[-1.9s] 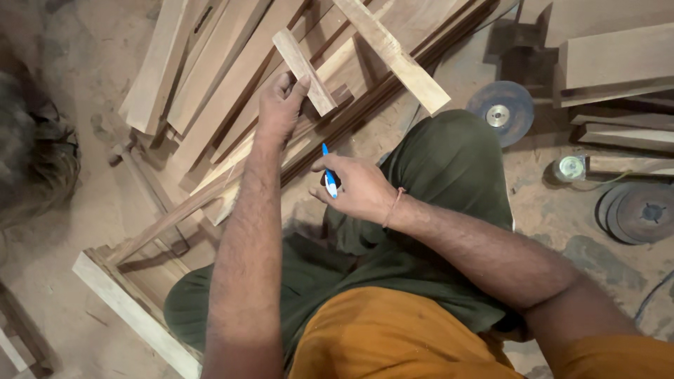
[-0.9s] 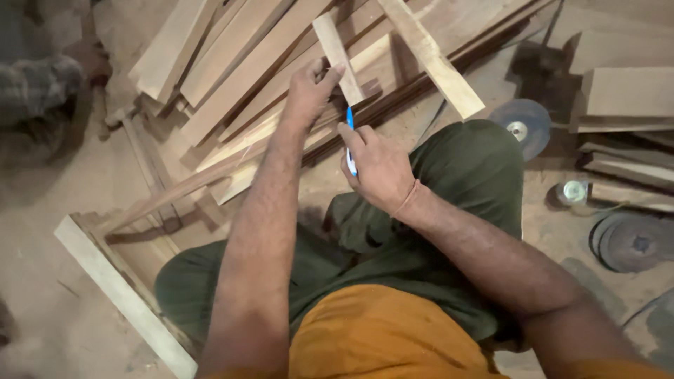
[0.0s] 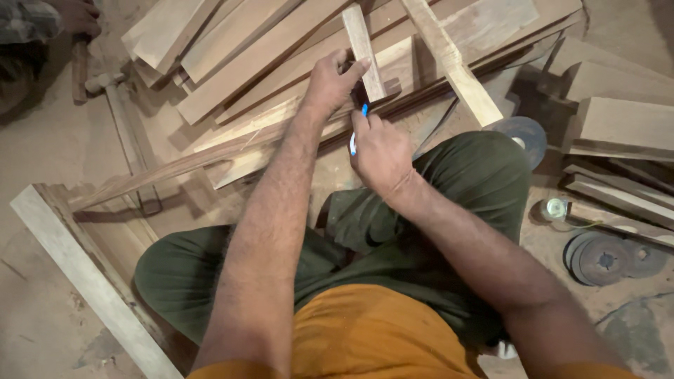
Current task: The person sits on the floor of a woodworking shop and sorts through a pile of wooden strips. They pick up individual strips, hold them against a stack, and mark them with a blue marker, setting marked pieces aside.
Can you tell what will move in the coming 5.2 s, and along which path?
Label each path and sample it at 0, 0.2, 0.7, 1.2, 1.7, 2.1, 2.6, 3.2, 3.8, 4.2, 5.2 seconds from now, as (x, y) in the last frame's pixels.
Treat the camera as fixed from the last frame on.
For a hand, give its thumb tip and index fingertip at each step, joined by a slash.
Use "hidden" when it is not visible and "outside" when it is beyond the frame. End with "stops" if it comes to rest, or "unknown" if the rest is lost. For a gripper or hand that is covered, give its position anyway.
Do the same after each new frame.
blue and white marker pen: (358, 128) (356, 126) (351, 117) (347, 114) (364, 105) (460, 24) (373, 90) (369, 111) (372, 110) (370, 104) (371, 98)
short pale wooden block: (363, 53) (362, 53) (357, 43) (353, 39) (341, 30) (306, 162) (320, 175) stops
long pale wooden strip: (448, 56) (448, 56) (448, 56) (448, 56) (448, 56) (416, 9) (330, 16) (316, 31) (327, 30) (326, 24) (328, 20)
left hand: (366, 62)/(359, 64) (365, 62)/(358, 62) (358, 55)/(351, 54) (356, 49)/(349, 49) (341, 34)/(338, 34) (303, 172)/(296, 155) (295, 99)/(282, 89) (329, 70)/(326, 65) (332, 80)/(316, 55) (332, 77)/(319, 49) (335, 70)/(315, 41)
right hand: (359, 136)/(356, 111) (358, 134)/(355, 114) (351, 129)/(348, 106) (347, 119)/(344, 96) (360, 119)/(352, 92) (424, 45)/(454, 13) (344, 109)/(359, 76) (338, 133)/(358, 107) (344, 125)/(362, 101) (342, 119)/(360, 95) (344, 114)/(361, 90)

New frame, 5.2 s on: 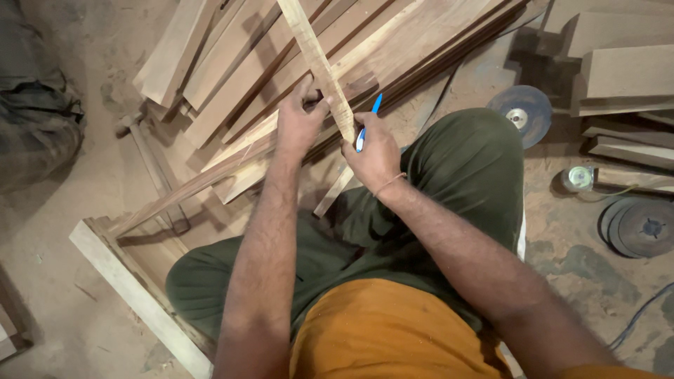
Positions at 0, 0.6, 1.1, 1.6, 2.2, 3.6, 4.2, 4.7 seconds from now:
blue and white marker pen: (369, 122) (364, 130) (332, 149) (333, 147) (330, 145) (358, 158) (433, 56) (429, 59)
long pale wooden strip: (315, 58) (312, 57) (318, 61) (320, 65) (316, 60) (317, 72) (410, 14) (393, 21)
left hand: (331, 100)/(309, 75) (333, 99)/(320, 70) (339, 99)/(301, 64) (340, 102)/(302, 66) (338, 107)/(301, 75) (337, 107)/(296, 71) (292, 140)/(274, 129) (342, 206)/(330, 196)
right hand: (345, 141)/(358, 116) (352, 148)/(352, 120) (335, 157)/(327, 137) (336, 153)/(329, 133) (335, 151)/(326, 130) (347, 186)/(348, 152) (404, 80)/(423, 48) (398, 86)/(420, 62)

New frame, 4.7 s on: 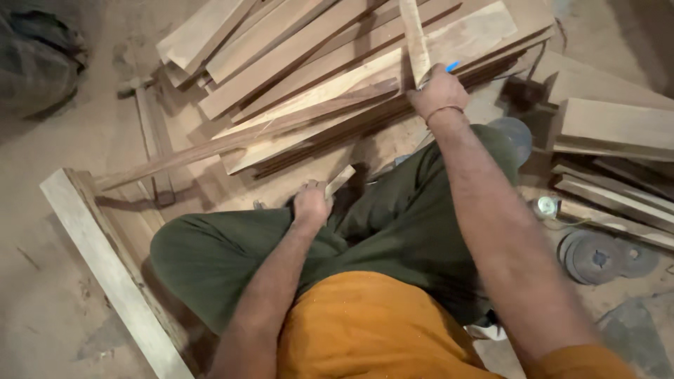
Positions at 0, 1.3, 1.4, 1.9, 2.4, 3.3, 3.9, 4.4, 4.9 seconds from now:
blue and white marker pen: (440, 74) (441, 56) (438, 57) (437, 59) (436, 59) (431, 48) (342, 126) (337, 122) (337, 124)
short pale wooden block: (335, 185) (315, 99) (317, 94) (326, 60) (332, 62) (336, 61) stops
long pale wooden strip: (415, 37) (404, 33) (404, 33) (407, 44) (407, 48) (407, 42) (413, 65) stops
left hand: (335, 197)/(326, 185) (317, 111)/(315, 96) (320, 111)/(315, 92) (331, 71)/(328, 63) (337, 70)/(327, 58) (337, 74)/(340, 71) (341, 73)/(343, 67) stops
right hand: (410, 92)/(432, 76) (406, 69)/(435, 49) (404, 71)/(432, 50) (406, 69)/(431, 53) (404, 70)/(429, 54) (417, 50)/(425, 26) (337, 130)/(337, 112) (334, 125)/(335, 108) (335, 134)/(337, 111)

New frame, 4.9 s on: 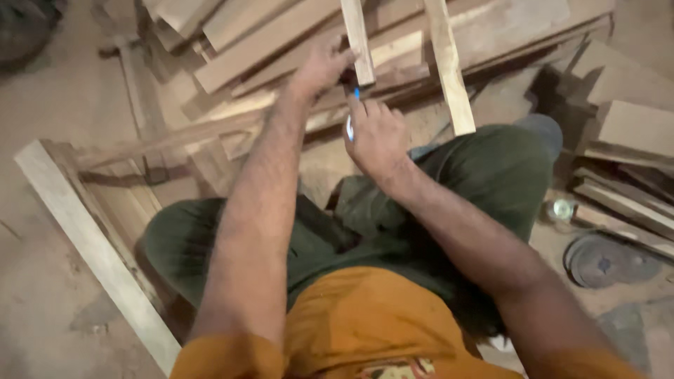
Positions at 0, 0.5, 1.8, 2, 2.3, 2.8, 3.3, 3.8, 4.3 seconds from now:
blue and white marker pen: (352, 114) (467, 61) (383, 110) (406, 98) (403, 102) stops
short pale wooden block: (357, 38) (340, 29) (337, 176) stops
long pale wooden strip: (448, 56) (437, 16) (325, 34) (362, 31) (355, 35) (357, 35) (359, 31) (358, 31) (359, 24)
long dark brown wooden strip: (253, 120) (253, 120) (273, 113) (285, 114) stops
left hand: (359, 53)/(355, 39) (346, 51)/(333, 29) (306, 112)/(294, 94) (316, 116)/(305, 98) (360, 82)/(339, 56) (361, 85)/(342, 53) stops
right hand: (349, 126)/(353, 100) (446, 65)/(459, 42) (361, 138)/(372, 103) (377, 128)/(394, 97) (376, 133)/(390, 99) (374, 128)/(388, 95) stops

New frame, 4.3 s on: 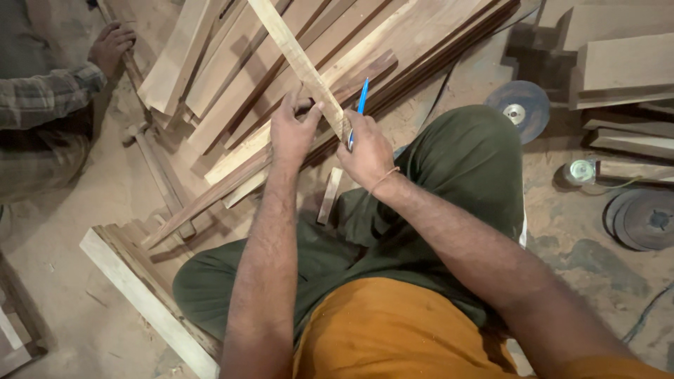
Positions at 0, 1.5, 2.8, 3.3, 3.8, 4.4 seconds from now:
blue and white marker pen: (358, 112) (338, 146) (335, 137) (364, 134) (394, 78) (455, 22)
long pale wooden strip: (297, 59) (291, 76) (294, 71) (297, 79) (341, 50) (412, 2)
left hand: (320, 109)/(300, 85) (336, 97)/(294, 71) (336, 93)/(290, 68) (335, 98)/(295, 72) (310, 138)/(294, 128) (342, 199)/(330, 190)
right hand: (342, 143)/(347, 110) (339, 155)/(330, 134) (342, 151)/(328, 123) (361, 157)/(350, 131) (372, 110)/(383, 73) (420, 45)/(441, 20)

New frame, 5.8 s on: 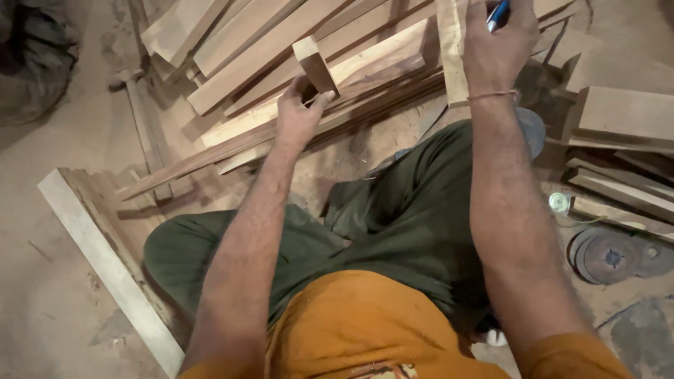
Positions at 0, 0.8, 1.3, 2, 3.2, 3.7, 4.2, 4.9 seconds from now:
blue and white marker pen: (498, 13) (446, 48) (414, 48) (414, 49) (348, 158) (332, 135) (330, 131) (340, 150)
short pale wooden block: (316, 68) (317, 61) (317, 58) (319, 63) (322, 61) stops
left hand: (331, 94)/(321, 78) (330, 97)/(322, 84) (326, 79)/(327, 73) (326, 87)/(328, 85) (332, 84)/(330, 83) (337, 81)/(334, 79) stops
right hand: outside (416, 58)/(430, 38) (388, 69)/(400, 49) (388, 71)/(399, 51) (345, 175)/(338, 153) (332, 148)/(326, 123) (329, 140)/(327, 117) (336, 160)/(336, 142)

